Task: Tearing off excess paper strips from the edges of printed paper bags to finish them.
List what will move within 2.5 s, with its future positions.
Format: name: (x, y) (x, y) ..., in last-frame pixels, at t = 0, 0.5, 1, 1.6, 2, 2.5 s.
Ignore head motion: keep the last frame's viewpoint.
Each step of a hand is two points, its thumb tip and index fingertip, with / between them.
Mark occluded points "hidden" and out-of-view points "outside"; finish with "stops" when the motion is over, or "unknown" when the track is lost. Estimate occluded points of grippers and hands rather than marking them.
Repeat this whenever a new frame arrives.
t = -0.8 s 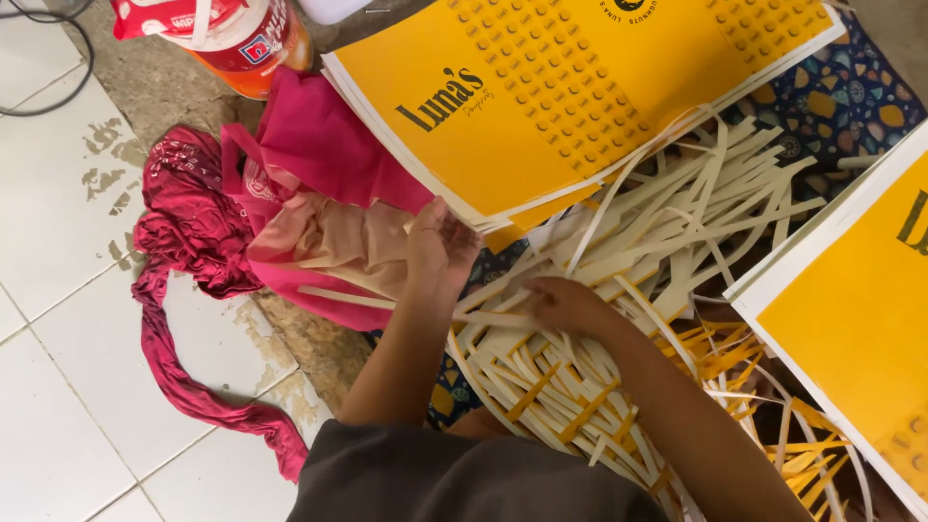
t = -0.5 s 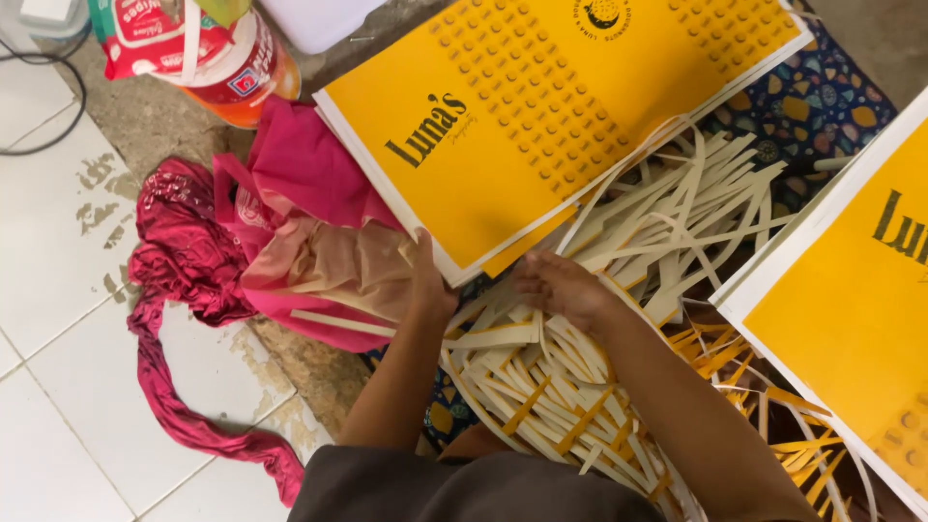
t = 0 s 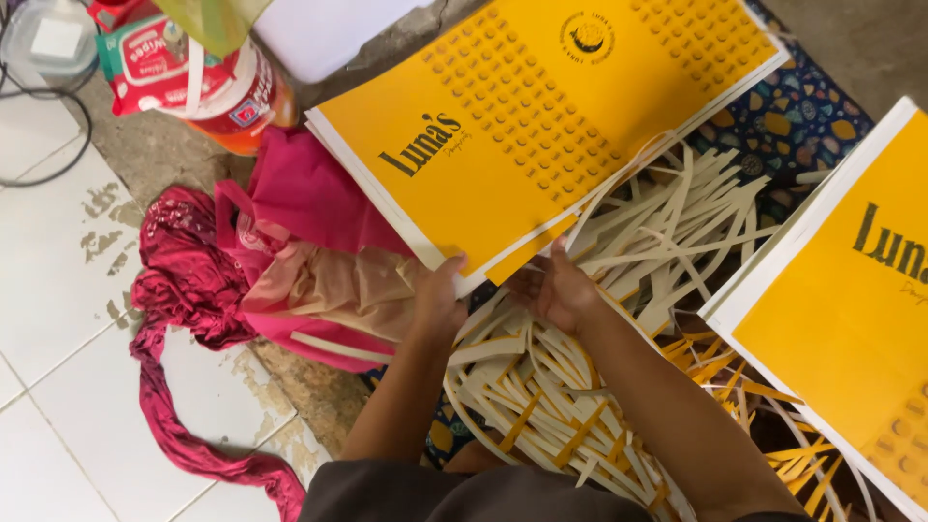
stack of yellow Luna's paper bags: (534, 116) (521, 117) (522, 128) (565, 120) (537, 119) (537, 118)
left hand: (473, 251)/(431, 251) (447, 271)/(428, 265) (428, 275)/(434, 276) (428, 275)/(418, 280) (425, 270)/(436, 281) (394, 264)/(441, 272)
right hand: (562, 238)/(523, 255) (669, 223)/(628, 227) (585, 229)/(590, 227) (591, 219)/(617, 200) (556, 241)/(549, 223) (559, 255)/(546, 242)

